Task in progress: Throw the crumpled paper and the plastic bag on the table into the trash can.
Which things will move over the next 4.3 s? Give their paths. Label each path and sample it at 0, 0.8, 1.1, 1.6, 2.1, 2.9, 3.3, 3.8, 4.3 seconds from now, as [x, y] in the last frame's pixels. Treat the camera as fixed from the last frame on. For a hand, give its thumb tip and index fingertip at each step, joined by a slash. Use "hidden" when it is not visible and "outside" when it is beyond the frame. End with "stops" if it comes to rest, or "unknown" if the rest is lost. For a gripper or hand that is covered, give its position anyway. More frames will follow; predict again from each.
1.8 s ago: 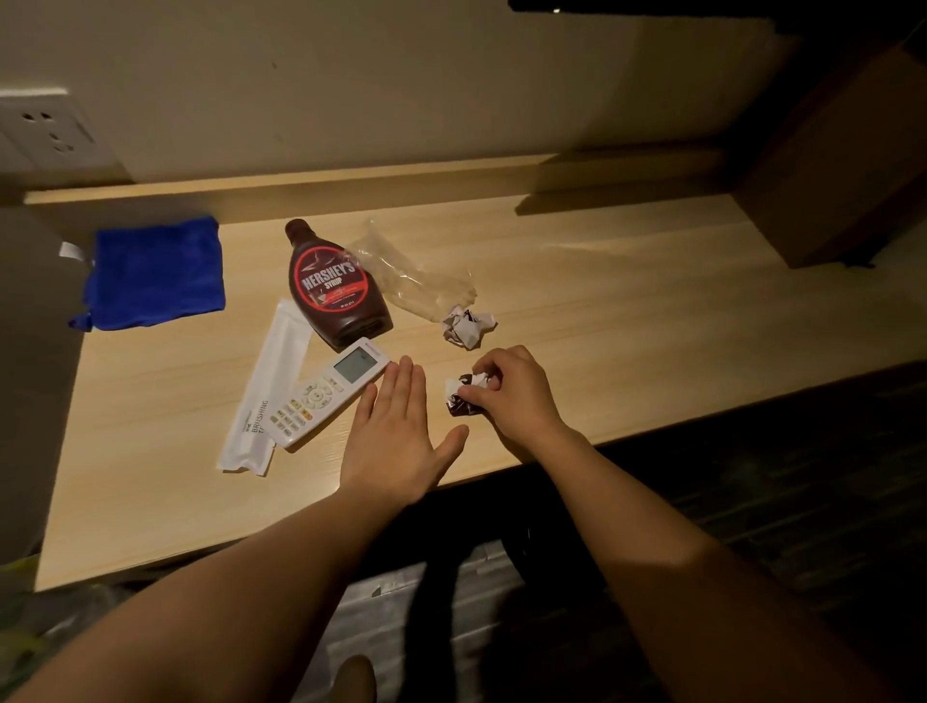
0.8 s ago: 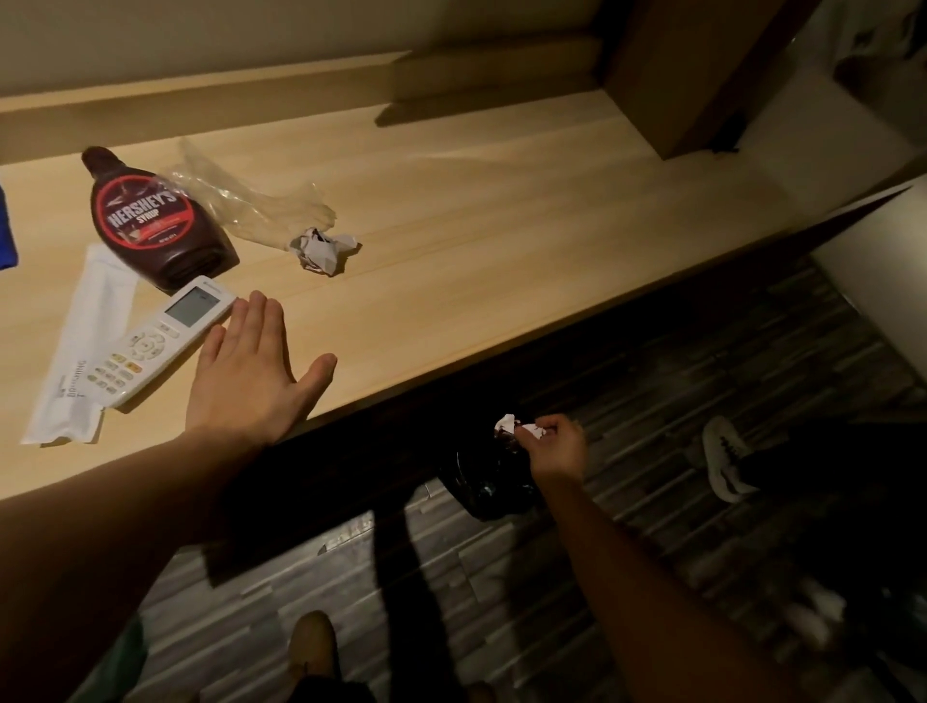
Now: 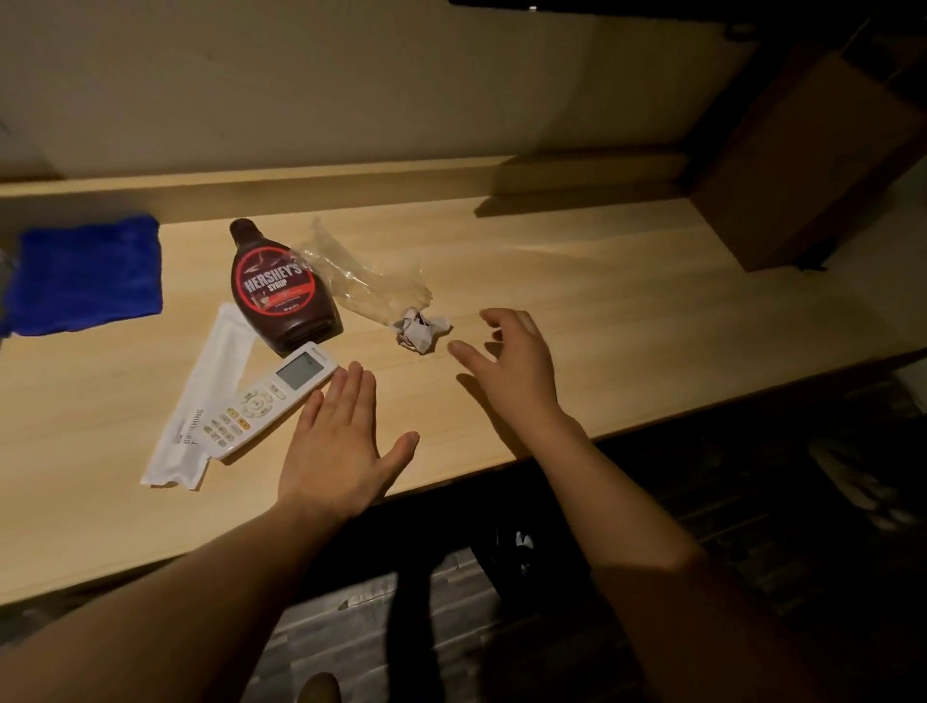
white crumpled paper: [422, 330] [499, 372] [588, 458] [571, 498] [526, 529] stops
clear plastic bag: [365, 281] [365, 281] [365, 281] [365, 281] [365, 281] [353, 273] [409, 248] [623, 413] [580, 535]
left hand: [414, 423]/[366, 361] [400, 413]/[350, 358] [474, 399]/[425, 335] [478, 402]/[429, 342] [484, 409]/[428, 346] [484, 401]/[420, 337] [475, 392]/[409, 330] [484, 395]/[415, 334] [485, 405]/[416, 342]
right hand: [454, 343]/[479, 312] [487, 376]/[498, 363] [574, 467]/[586, 456] [565, 507]/[583, 510] [566, 432]/[575, 426] [414, 290]/[404, 263] [456, 280]/[456, 263] [661, 499]/[669, 470] [597, 584]/[601, 580]

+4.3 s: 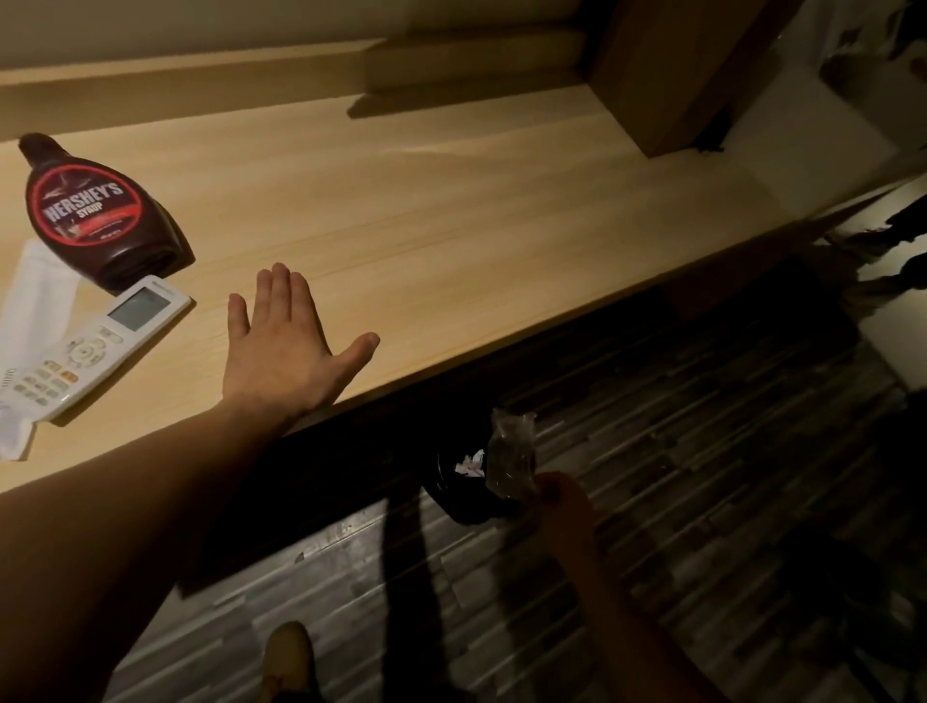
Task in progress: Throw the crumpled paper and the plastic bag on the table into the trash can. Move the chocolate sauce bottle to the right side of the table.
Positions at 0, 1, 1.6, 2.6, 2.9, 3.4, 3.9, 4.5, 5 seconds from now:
clear plastic bag: [511, 454] [470, 463] [470, 463] hidden hidden hidden hidden hidden hidden
Hershey's chocolate syrup bottle: [96, 213] [96, 213] [96, 213] [99, 213] [110, 221] [115, 194] [219, 99] [485, 74] [551, 65]
left hand: [374, 328]/[292, 269] [381, 331]/[303, 273] [374, 331]/[298, 277] [118, 238]/[79, 257] [129, 242]/[101, 261] [129, 222]/[107, 228] [216, 164]/[178, 137] [471, 114]/[447, 77] [548, 92]/[536, 61]
right hand: [526, 495]/[532, 491] [455, 363]/[467, 341] [373, 286]/[392, 252] [87, 175]/[144, 165] [102, 211]/[138, 194] [110, 187]/[145, 168] [218, 79]/[247, 52] [521, 54]/[540, 19] [587, 54]/[595, 19]

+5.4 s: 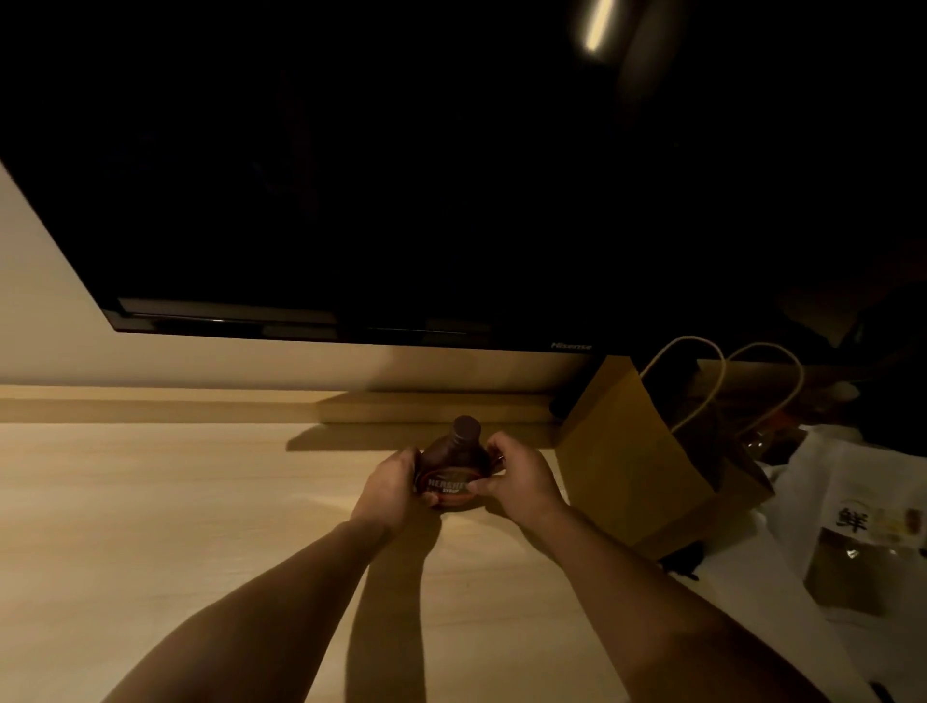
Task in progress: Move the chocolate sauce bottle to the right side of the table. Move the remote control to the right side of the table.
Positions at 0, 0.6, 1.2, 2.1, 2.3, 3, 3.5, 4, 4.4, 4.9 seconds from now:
Hershey's chocolate syrup bottle: [455, 471] [474, 464] stops
white remote control: outside outside outside outside outside [412, 554] [442, 553] [415, 560] stops
left hand: [435, 484]/[430, 471] [354, 521]/[336, 489] outside outside outside [211, 624]/[191, 554] [222, 626]/[203, 556] [205, 625]/[189, 556] outside [14, 672]/outside
right hand: [473, 484]/[479, 457] [445, 543]/[477, 532] outside/[18, 597] outside [13, 663]/[45, 598] [406, 601]/[439, 583] [432, 596]/[471, 586] [363, 584]/[410, 545] [72, 566]/[111, 503] outside

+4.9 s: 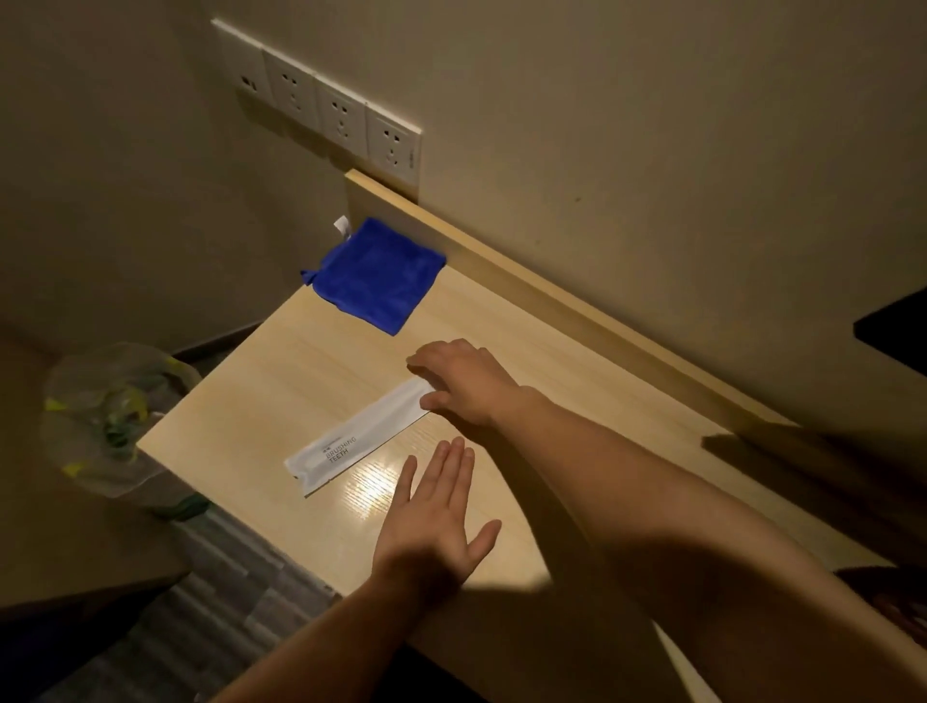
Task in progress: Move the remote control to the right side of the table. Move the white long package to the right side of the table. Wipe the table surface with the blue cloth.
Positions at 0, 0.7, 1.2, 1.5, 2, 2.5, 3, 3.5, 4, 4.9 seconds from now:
long white package: [364, 433] [474, 380] [754, 613] [800, 660] [789, 655] [815, 650] stops
blue cloth: [378, 274] [378, 274] [378, 274] [378, 274] [378, 274] [378, 274] [378, 274] [385, 285] [380, 289] [272, 414]
left hand: [492, 520]/[462, 459] [481, 510]/[450, 444] [569, 532]/[536, 458] [613, 554]/[580, 478] [614, 555]/[581, 479] [611, 546]/[594, 483] [407, 349]/[402, 304] [411, 280]/[402, 239] [412, 292]/[411, 246] [306, 438]/[311, 366]
right hand: [421, 398]/[412, 359] [519, 411]/[536, 417] [773, 686]/outside outside outside [677, 611]/[707, 586] [444, 391]/[496, 352] [411, 370]/[470, 336] [412, 369]/[469, 336] [413, 377]/[471, 344]

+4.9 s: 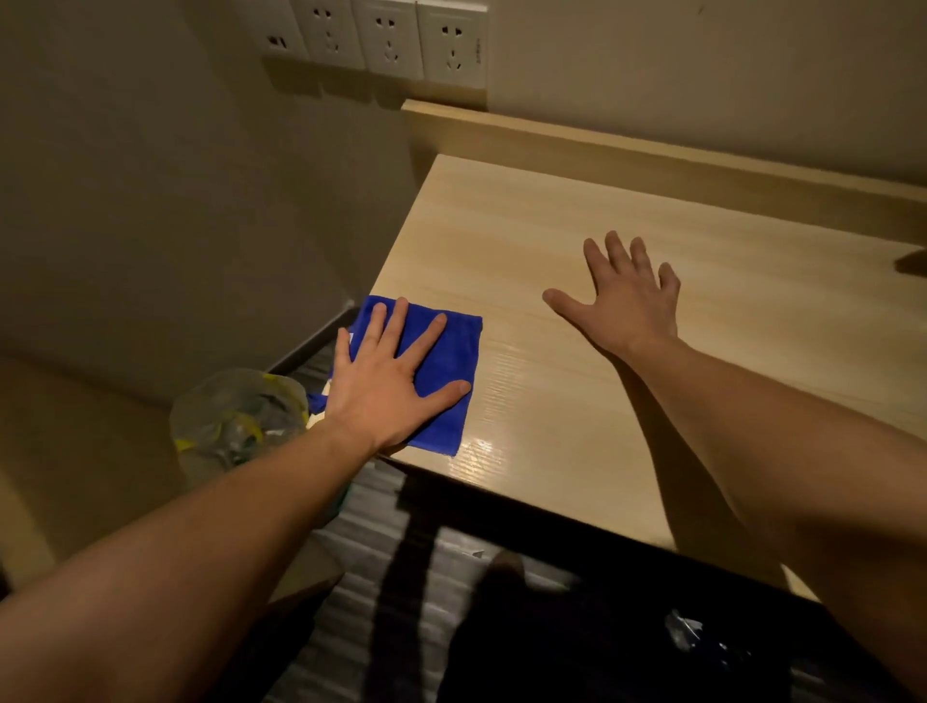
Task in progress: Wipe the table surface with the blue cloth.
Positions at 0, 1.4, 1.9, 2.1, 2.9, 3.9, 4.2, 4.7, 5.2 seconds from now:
blue cloth: [407, 375] [543, 220] [539, 214] [537, 229] [505, 401] [655, 231] [646, 228] [637, 319] [612, 449]
left hand: [464, 379]/[438, 309] [509, 214]/[498, 176] [457, 250]/[438, 212] [450, 255]/[438, 217] [456, 258]/[437, 219] [575, 293]/[546, 240] [574, 289]/[546, 238] [563, 285]/[541, 241] [569, 290]/[546, 247]
right hand: [549, 288]/[592, 240] [570, 273]/[596, 241] [480, 212]/[513, 171] [480, 227]/[510, 188] [445, 406]/[472, 346] [627, 212]/[634, 202] [597, 231]/[619, 196] [580, 325]/[603, 278] [568, 459]/[583, 404]

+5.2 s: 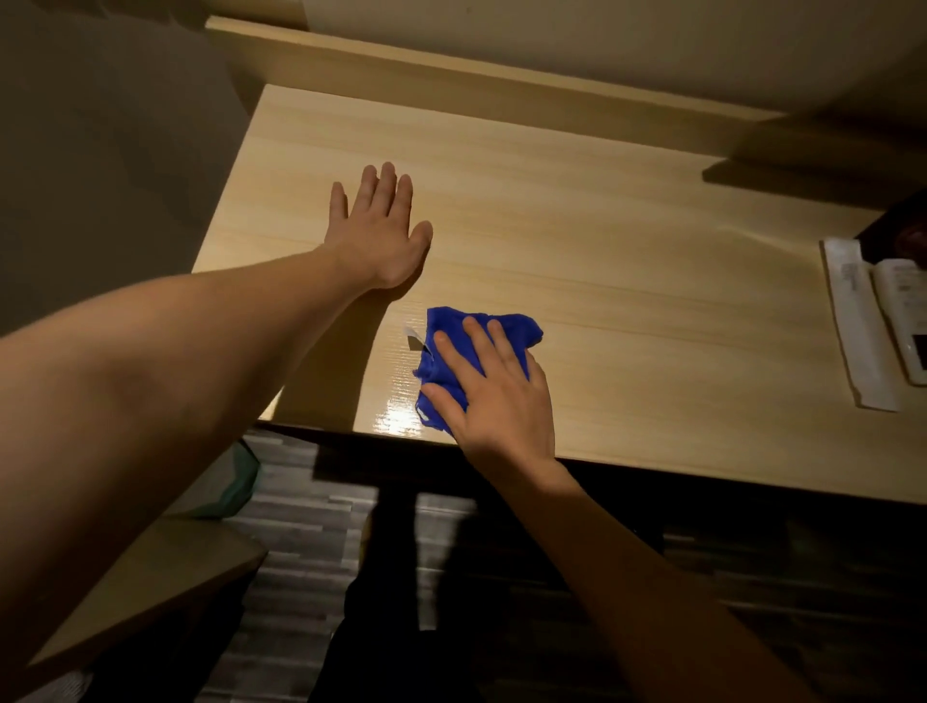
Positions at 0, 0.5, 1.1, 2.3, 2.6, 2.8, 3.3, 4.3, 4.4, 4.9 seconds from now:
blue cloth: [477, 368] [531, 342] [553, 173] [560, 380] [567, 422] [610, 406] [651, 196] [649, 296] [651, 318] [658, 414]
left hand: [426, 217]/[400, 174] [483, 264]/[453, 215] [481, 257]/[454, 203] [495, 249]/[474, 207] [562, 258]/[537, 221] [578, 276]/[542, 229] [572, 280]/[545, 227] [570, 273]/[542, 222] [571, 273]/[542, 220] [590, 262]/[543, 239]
right hand: [433, 382]/[446, 329] [517, 325]/[518, 308] [514, 165]/[530, 133] [524, 384]/[536, 327] [543, 438]/[543, 404] [608, 408]/[599, 388] [628, 185]/[630, 157] [606, 305]/[621, 248] [606, 327]/[622, 267] [629, 440]/[631, 387]

